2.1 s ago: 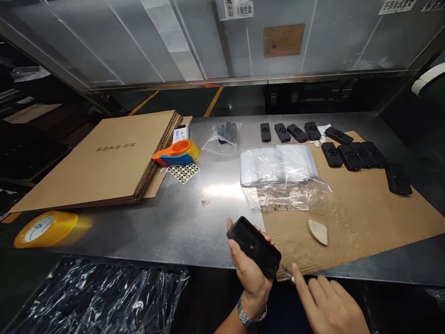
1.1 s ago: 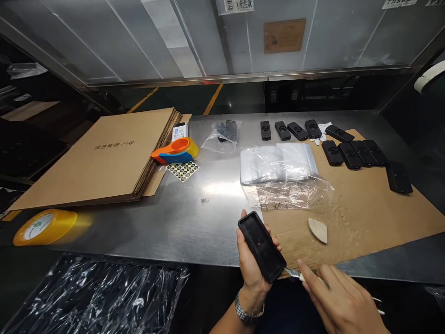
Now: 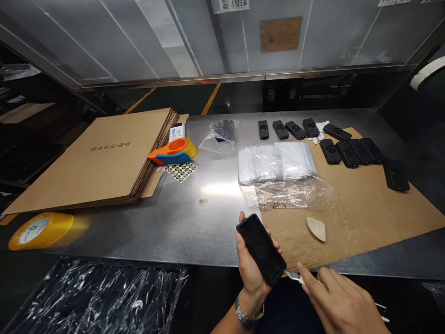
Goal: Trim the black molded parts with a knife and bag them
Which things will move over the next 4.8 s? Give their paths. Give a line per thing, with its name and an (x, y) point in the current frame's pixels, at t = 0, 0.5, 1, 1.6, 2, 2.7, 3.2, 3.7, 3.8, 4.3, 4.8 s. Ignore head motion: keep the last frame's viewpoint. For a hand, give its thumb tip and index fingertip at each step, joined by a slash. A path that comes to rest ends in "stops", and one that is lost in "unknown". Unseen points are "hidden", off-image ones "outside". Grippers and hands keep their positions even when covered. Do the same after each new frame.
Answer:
black molded plastic shell: (261, 249) (264, 249) (264, 251) (287, 257) (294, 279) (295, 282) (293, 274) (278, 252) (284, 248) (295, 237) (293, 240)
slim utility knife: (323, 287) (324, 288) (315, 291) (311, 282) (317, 259) (331, 240) (317, 259) (325, 270) (341, 244) (349, 224) (349, 224)
left hand: (241, 232)/(242, 214) (244, 228)/(246, 213) (242, 240)/(242, 216) (276, 230)/(293, 241) (289, 240)/(305, 246) (288, 242)/(306, 250) (284, 240)/(285, 231) (268, 227)/(289, 241) (272, 223)/(288, 233) (294, 225)/(283, 208) (276, 205)/(276, 199)
right hand: (311, 288)/(299, 265) (316, 284)/(303, 270) (300, 281)/(301, 303) (287, 287)/(299, 296) (294, 263)/(296, 251) (309, 235)/(307, 241) (299, 252)/(297, 243) (312, 264)/(305, 244) (329, 236)/(327, 225) (311, 214)/(307, 219) (286, 193)/(286, 199)

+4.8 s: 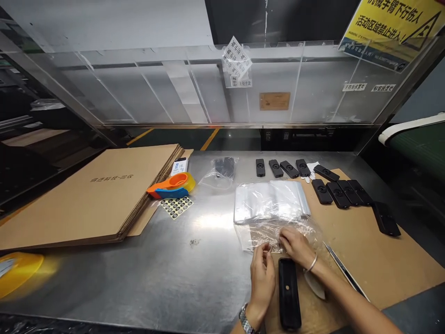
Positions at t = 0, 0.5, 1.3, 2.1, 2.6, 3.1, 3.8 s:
black molded plastic shell: (289, 293) (289, 293) (289, 293) (289, 293) (289, 293) (289, 294) (301, 314)
small clear plastic bag: (284, 238) (302, 266) (312, 312) (300, 306) (293, 301) (273, 273) (282, 274)
left hand: (270, 252)/(270, 244) (279, 247)/(284, 252) (304, 280)/(304, 264) (279, 267)/(278, 264) (282, 272)/(280, 272) (260, 269)/(265, 261) (279, 290)/(288, 281)
right hand: (281, 237)/(281, 244) (300, 265)/(302, 278) (306, 287)/(301, 301) (305, 289)/(316, 298) (304, 278)/(310, 290) (296, 298)/(299, 289) (309, 317)/(312, 333)

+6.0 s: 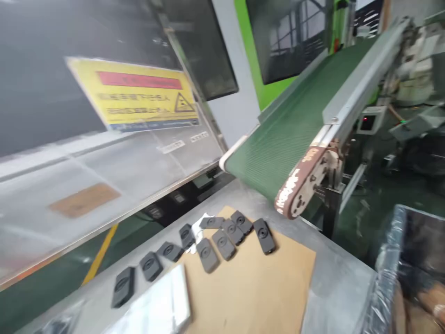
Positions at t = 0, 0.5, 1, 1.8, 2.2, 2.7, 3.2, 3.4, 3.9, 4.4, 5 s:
black molded plastic shell: (264, 236) (264, 236) outside outside hidden hidden hidden hidden hidden hidden hidden

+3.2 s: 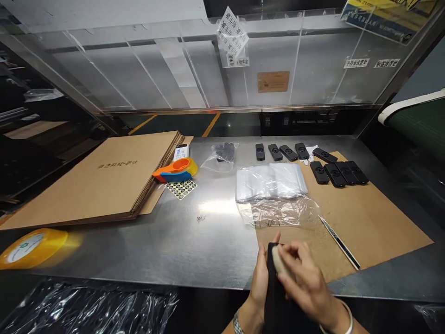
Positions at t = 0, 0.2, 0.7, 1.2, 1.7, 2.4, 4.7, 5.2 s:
black molded plastic shell: (274, 283) (276, 277) (268, 267) (278, 270) (286, 298) (274, 276) (245, 261) (239, 264)
beige wedge-shaped block: (281, 263) (279, 261) (276, 299) (304, 245) (305, 241) stops
left hand: (265, 242)/(288, 240) (270, 243)/(276, 234) (265, 236)/(276, 246) (276, 247)/(275, 243) (295, 287)/(293, 269) (263, 241)/(271, 233) (214, 256)/(226, 229) (205, 271)/(216, 238)
right hand: (285, 277)/(276, 249) (285, 274)/(275, 250) (282, 303)/(271, 276) (302, 249)/(302, 233) (295, 269)/(287, 260) (330, 233)/(331, 231) unknown

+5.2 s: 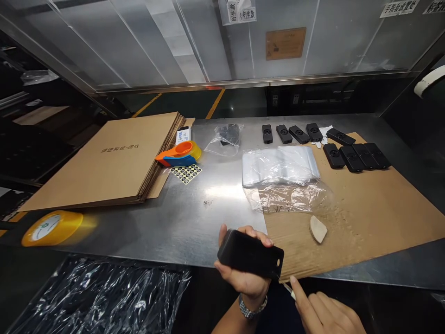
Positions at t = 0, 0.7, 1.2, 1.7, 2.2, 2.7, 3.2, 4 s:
black molded plastic shell: (251, 254) (255, 249) (260, 250) (260, 252) (264, 251) (268, 250) (276, 247) (304, 285)
slim utility knife: hidden (319, 286) (326, 285) (325, 286) (329, 288) (327, 289) (331, 283) (323, 259)
left hand: (215, 263)/(225, 227) (224, 241)/(235, 218) (230, 232)/(242, 211) (229, 236)/(242, 213) (236, 229)/(249, 211) (244, 225)/(256, 209) (257, 218)/(269, 209) (291, 237)/(315, 253)

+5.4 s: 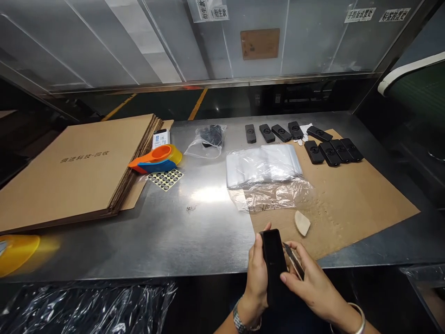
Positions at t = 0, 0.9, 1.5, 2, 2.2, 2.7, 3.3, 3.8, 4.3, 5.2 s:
black molded plastic shell: (276, 269) (281, 234) (279, 233) (279, 233) (279, 233) (279, 233) (279, 233) (279, 233) (279, 233) (286, 264)
slim utility knife: (301, 273) (342, 214) stops
small clear plastic bag: hidden hidden hidden hidden hidden (282, 182) (293, 186) (293, 201) (282, 236) (265, 233)
left hand: (260, 234)/(270, 226) (271, 216)/(272, 212) (267, 195)/(264, 182) (269, 188)/(274, 176) (271, 187)/(276, 174) (274, 187)/(278, 173) (279, 182)/(281, 166) (290, 202)/(290, 209) (271, 214)/(279, 206) (262, 228)/(267, 223)
right hand: (282, 273)/(282, 247) (328, 210)/(329, 201) (278, 180)/(274, 182) (279, 175)/(279, 182) (285, 175)/(281, 178) (288, 182)/(283, 185) (292, 193)/(291, 202) (288, 212)/(293, 220) (287, 217)/(286, 225) (293, 262)/(292, 272)

